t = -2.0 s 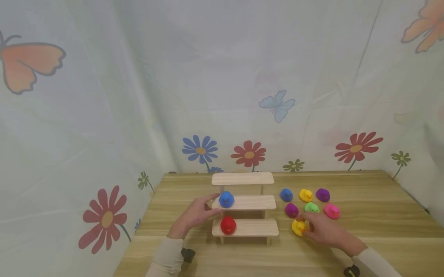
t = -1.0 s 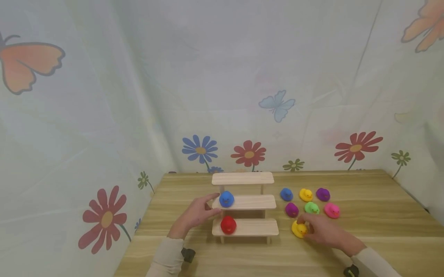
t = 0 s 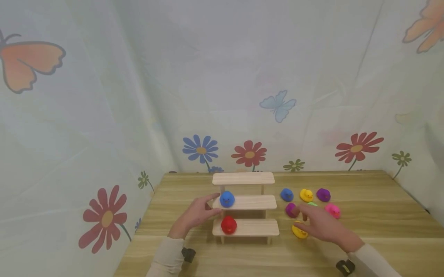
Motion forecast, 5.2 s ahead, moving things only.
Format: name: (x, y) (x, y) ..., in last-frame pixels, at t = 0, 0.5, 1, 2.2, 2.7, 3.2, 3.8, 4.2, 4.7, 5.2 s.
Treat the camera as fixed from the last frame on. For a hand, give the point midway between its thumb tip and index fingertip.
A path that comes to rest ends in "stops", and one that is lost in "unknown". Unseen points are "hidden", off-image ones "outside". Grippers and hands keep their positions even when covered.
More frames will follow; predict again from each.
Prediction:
blue rubber duck: (227, 199) (227, 199) (227, 199) (227, 199) (227, 199) (228, 199) (247, 199) (264, 199) (282, 200) (300, 208)
right hand: (288, 219) (269, 211) (254, 205) (223, 197) (220, 199) (221, 199) (241, 197) (256, 197) (276, 199) (295, 206)

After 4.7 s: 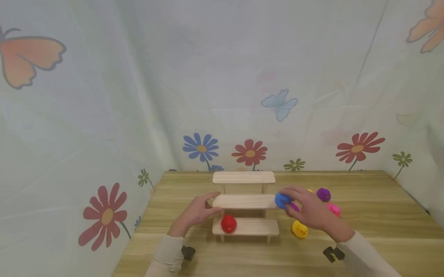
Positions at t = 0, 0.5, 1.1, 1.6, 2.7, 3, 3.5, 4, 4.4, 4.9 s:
blue rubber duck: (282, 200) (301, 208) (313, 218) (319, 223) (321, 227) stops
right hand: (276, 198) (295, 206) (305, 217) (310, 220) (314, 226) (311, 224) (295, 222) (272, 223) (253, 224) (235, 222)

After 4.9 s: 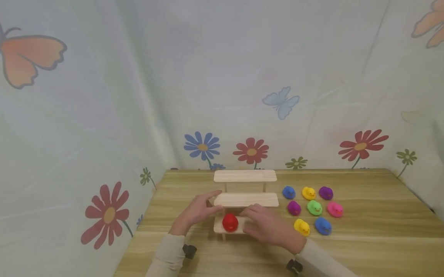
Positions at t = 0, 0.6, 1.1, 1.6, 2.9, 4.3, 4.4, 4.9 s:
red rubber duck: (230, 222) (230, 222) (230, 223) (234, 223) (281, 217) (336, 214) (339, 214) (344, 218)
right hand: (237, 221) (226, 222) (223, 222) (227, 223) (274, 216) (326, 211) (328, 212) (336, 216)

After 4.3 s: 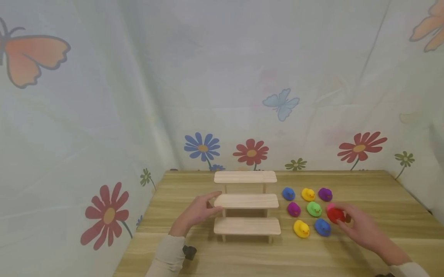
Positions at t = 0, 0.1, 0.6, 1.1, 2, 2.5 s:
red rubber duck: (336, 215) (338, 215) (344, 219) (345, 223) stops
right hand: (325, 212) (328, 213) (335, 217) (335, 222) (337, 227) (337, 226)

